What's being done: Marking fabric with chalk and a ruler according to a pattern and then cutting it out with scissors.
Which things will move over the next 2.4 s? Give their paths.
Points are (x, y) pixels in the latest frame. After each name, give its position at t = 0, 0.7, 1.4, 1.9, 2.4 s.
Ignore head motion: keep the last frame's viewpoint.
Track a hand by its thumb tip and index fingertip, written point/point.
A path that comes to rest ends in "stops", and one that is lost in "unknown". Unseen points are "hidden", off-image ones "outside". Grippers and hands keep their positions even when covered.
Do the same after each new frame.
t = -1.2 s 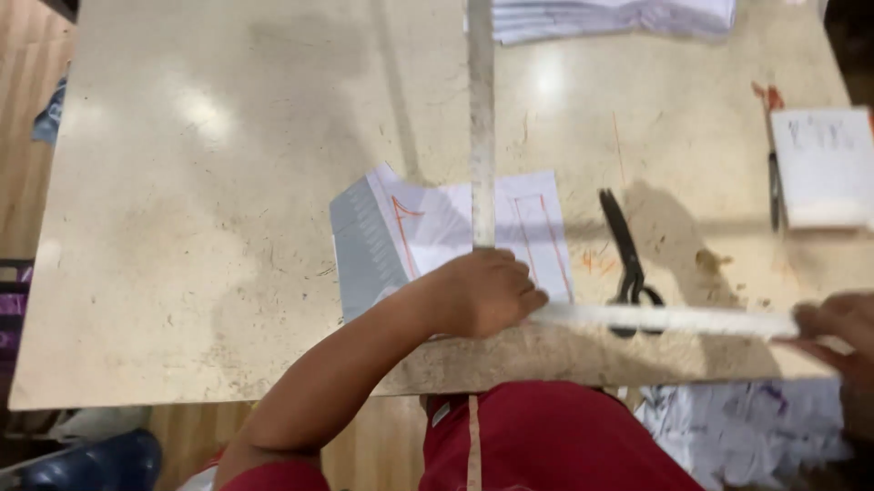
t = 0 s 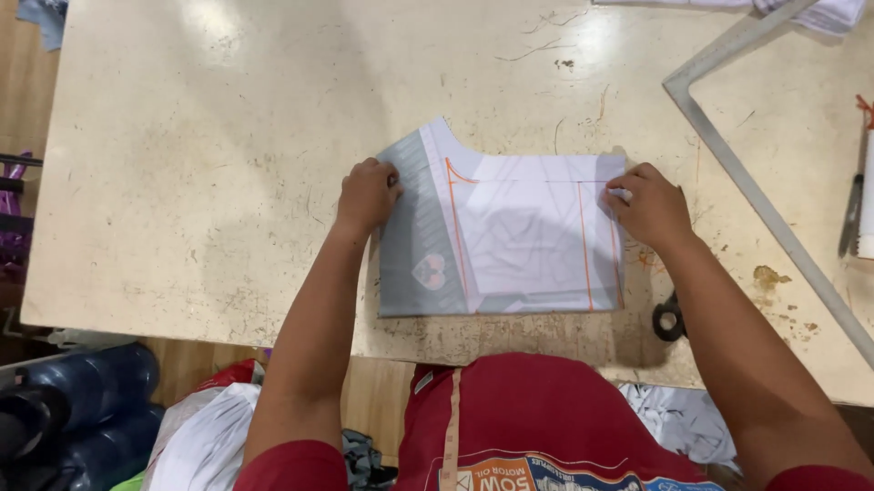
white and gray printed fabric piece: (498, 232) (488, 231) (256, 254) (437, 131) (555, 105)
orange marking chalk: hidden hidden hidden (551, 225) (641, 260)
left hand: (399, 189)/(395, 179) (400, 201)/(401, 200) unknown
right hand: (609, 200)/(612, 190) (602, 203)/(602, 193) (406, 396)/(405, 405) (527, 226)/(539, 222) (629, 253)/(637, 253)

